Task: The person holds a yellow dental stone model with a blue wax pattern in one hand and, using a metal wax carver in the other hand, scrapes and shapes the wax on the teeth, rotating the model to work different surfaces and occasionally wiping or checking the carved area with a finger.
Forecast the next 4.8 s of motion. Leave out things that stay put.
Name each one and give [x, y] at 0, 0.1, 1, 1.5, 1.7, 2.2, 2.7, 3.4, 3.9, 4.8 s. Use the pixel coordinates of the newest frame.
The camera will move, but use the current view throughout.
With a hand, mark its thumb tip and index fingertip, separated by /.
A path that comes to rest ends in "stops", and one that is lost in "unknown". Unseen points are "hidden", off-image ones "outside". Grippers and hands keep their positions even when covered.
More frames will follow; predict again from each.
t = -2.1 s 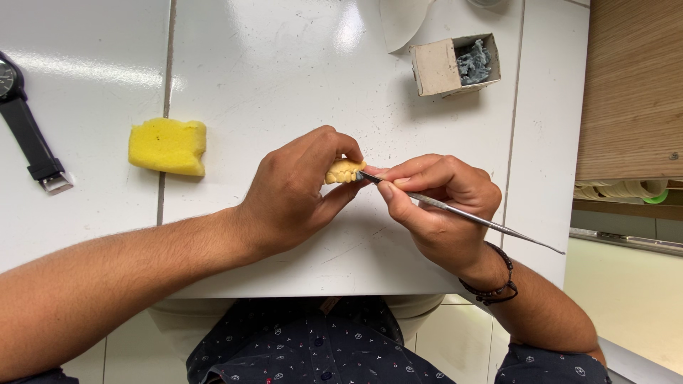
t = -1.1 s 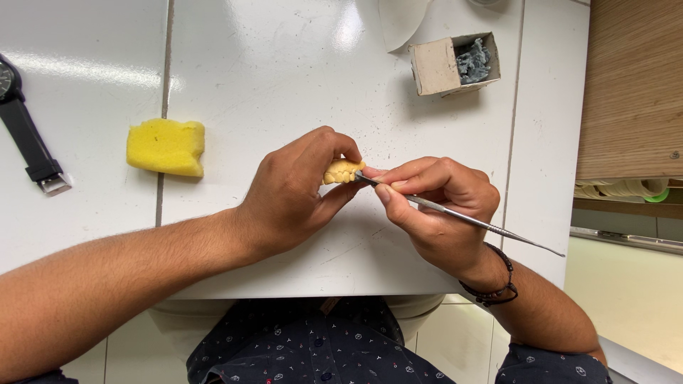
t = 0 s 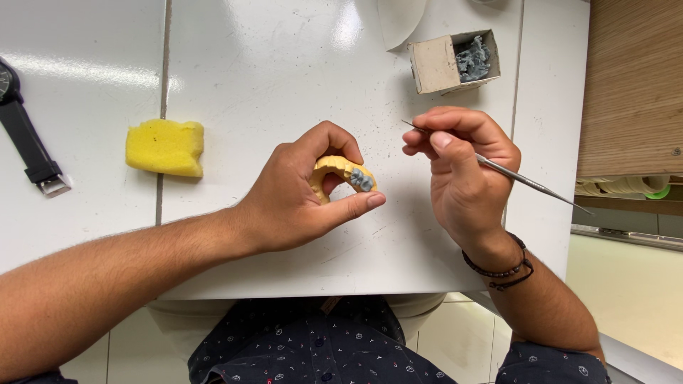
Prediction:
yellow dental model with blue wax: [341, 171] [340, 170] [343, 180] [342, 182] [342, 183] [342, 183] [342, 177] [340, 178] [357, 245] [344, 183]
metal wax carver: [497, 167] [487, 165] [465, 217] [464, 220] [468, 218] [465, 219] [488, 217] [499, 173] [494, 198] [464, 235]
left hand: [374, 205]/[354, 166] [375, 203]/[354, 166] [354, 183]/[351, 162] [353, 186]/[351, 166] [355, 184]/[351, 163] [355, 185]/[353, 165] [369, 190]/[352, 163] [372, 204]/[350, 168] [388, 273]/[366, 232] [369, 195]/[346, 166]
right hand: [443, 134]/[434, 127] [431, 131]/[431, 115] [385, 189]/[397, 196] [384, 192]/[395, 197] [386, 188]/[398, 192] [383, 192]/[395, 199] [407, 179]/[418, 183] [489, 147]/[421, 128] [479, 159]/[431, 175] [390, 202]/[403, 200]

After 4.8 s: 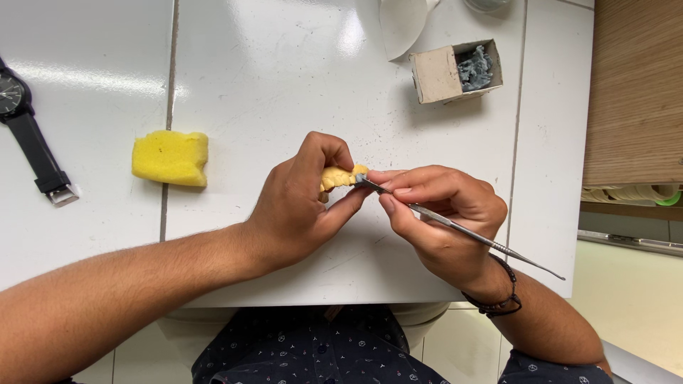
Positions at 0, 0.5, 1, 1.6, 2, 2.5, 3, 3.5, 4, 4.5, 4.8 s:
yellow dental model with blue wax: [341, 178] [343, 186] [342, 188] [343, 195] [342, 191] [343, 187] [368, 184] [359, 180] [363, 177] [369, 179] [370, 183]
metal wax carver: [462, 229] [463, 232] [461, 235] [509, 196] [520, 195] [489, 195] [470, 192] [462, 208] [466, 211] [468, 212] [469, 217]
left hand: [367, 190]/[343, 161] [367, 197]/[346, 168] [366, 196]/[346, 172] [375, 218]/[342, 182] [373, 211]/[342, 177] [377, 217]/[348, 177] [368, 220]/[385, 148] [361, 200]/[344, 161] [367, 203]/[349, 164] [369, 207]/[353, 168] [371, 212]/[359, 170]
right hand: [387, 197]/[400, 195] [384, 200]/[395, 203] [383, 199]/[394, 204] [453, 161]/[422, 142] [471, 161]/[414, 139] [463, 153]/[431, 165] [402, 170]/[406, 155] [384, 196]/[390, 179] [386, 194]/[396, 178] [388, 198]/[400, 182] [389, 204]/[403, 189]

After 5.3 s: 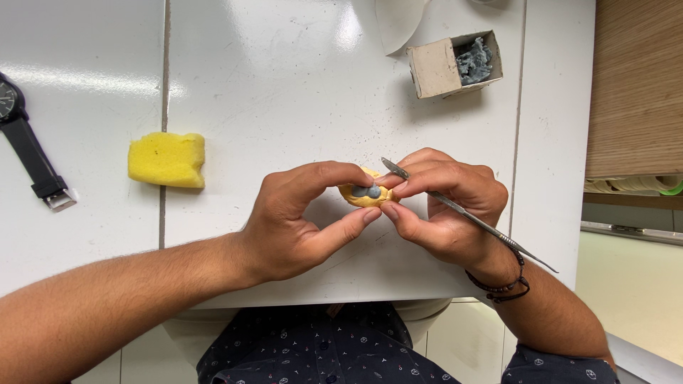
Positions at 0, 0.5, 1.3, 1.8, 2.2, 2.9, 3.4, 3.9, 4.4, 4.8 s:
yellow dental model with blue wax: [366, 191] [364, 193] [357, 201] [322, 216] [323, 215] [355, 195] stops
metal wax carver: [470, 215] [469, 222] [483, 196] [443, 244] [445, 243] [442, 207] [441, 211] [495, 202] [490, 229] [484, 229]
left hand: [371, 217]/[372, 182] [367, 218]/[346, 179] [322, 201]/[330, 184] [311, 174]/[314, 187] [314, 174]/[324, 191] [357, 213]/[352, 176] [368, 223]/[360, 186] [366, 215]/[365, 184] [366, 224]/[383, 165] [361, 223]/[380, 166]
right hand: [387, 205]/[398, 190] [383, 209]/[395, 194] [413, 186]/[411, 154] [358, 232]/[376, 207] [360, 229]/[378, 208] [367, 184]/[373, 160] [366, 189]/[373, 160] [446, 178]/[433, 142] [404, 207]/[419, 206] [400, 208]/[414, 206]

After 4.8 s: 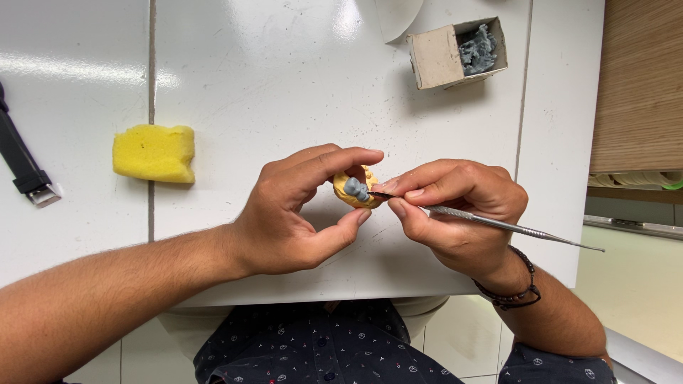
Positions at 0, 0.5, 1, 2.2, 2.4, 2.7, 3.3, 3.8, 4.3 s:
yellow dental model with blue wax: [356, 188] [357, 188] [359, 186] [359, 187] [358, 187] [358, 186] [388, 197] [385, 181] [389, 196]
metal wax carver: [485, 221] [484, 225] [485, 231] [483, 235] [484, 235] [483, 237] [521, 211] [489, 255] [535, 217]
left hand: [358, 215]/[378, 155] [359, 214]/[378, 158] [361, 213]/[380, 156] [360, 215]/[380, 157] [359, 215]/[379, 157] [358, 215]/[378, 157] [357, 225]/[363, 207] [357, 218]/[363, 205] [361, 225]/[354, 205]
right hand: [398, 199]/[413, 197] [395, 204]/[410, 203] [393, 202]/[411, 201] [391, 206]/[410, 205] [390, 209]/[409, 208] [389, 203]/[410, 201] [450, 173]/[469, 172] [393, 218]/[416, 219] [483, 167]/[457, 149]

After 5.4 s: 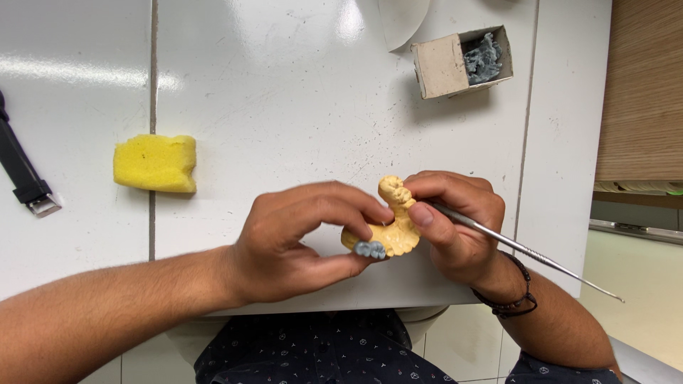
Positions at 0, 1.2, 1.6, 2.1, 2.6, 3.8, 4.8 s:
yellow dental model with blue wax: [391, 228] [361, 198] [357, 203] [368, 220] [370, 221] [377, 247] [376, 221]
metal wax carver: [507, 241] [507, 225] [482, 254] [484, 281] [487, 282] [523, 262] [497, 278]
left hand: [369, 257]/[363, 236] [364, 222]/[341, 154] [359, 234]/[339, 165] [356, 260]/[388, 179] [358, 259]/[393, 180] [362, 280]/[403, 198] [362, 259]/[400, 176]
right hand: [419, 206]/[405, 194] [492, 178]/[416, 173] [413, 233]/[413, 217] [390, 255]/[404, 245] [393, 266]/[411, 254] [446, 239]/[470, 224] [401, 263]/[424, 250]

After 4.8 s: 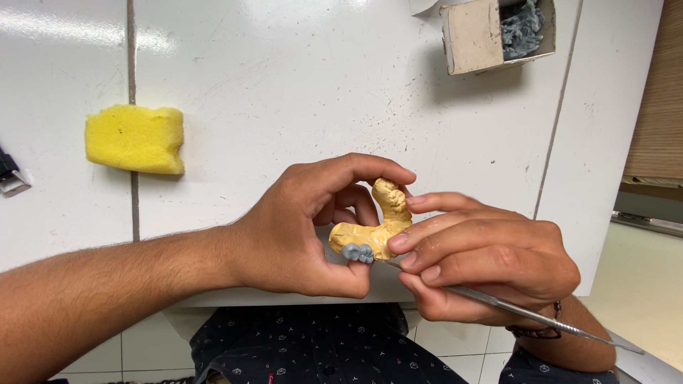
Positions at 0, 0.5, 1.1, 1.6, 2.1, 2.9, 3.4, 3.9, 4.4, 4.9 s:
yellow dental model with blue wax: [379, 229] [377, 230] [376, 228] [376, 230] [377, 231] [388, 275] [383, 228] [355, 226] [358, 215] [354, 224]
metal wax carver: [508, 306] [508, 306] [507, 303] [509, 304] [510, 306] [579, 284] [569, 278] [488, 281] [473, 286] [486, 300]
left hand: [362, 268]/[407, 181] [361, 268]/[404, 181] [360, 267]/[406, 180] [361, 269]/[406, 181] [366, 270]/[406, 181] [376, 312]/[397, 219] [376, 255]/[398, 176] [383, 230]/[403, 194] [385, 222]/[398, 174] [376, 213]/[380, 191]
right hand: [404, 277]/[430, 269] [399, 271]/[425, 264] [398, 270]/[426, 260] [399, 270]/[427, 264] [398, 271]/[428, 266] [511, 232]/[482, 212] [610, 249]/[481, 238] [418, 244]/[418, 240] [398, 262]/[398, 253] [385, 247]/[406, 246]

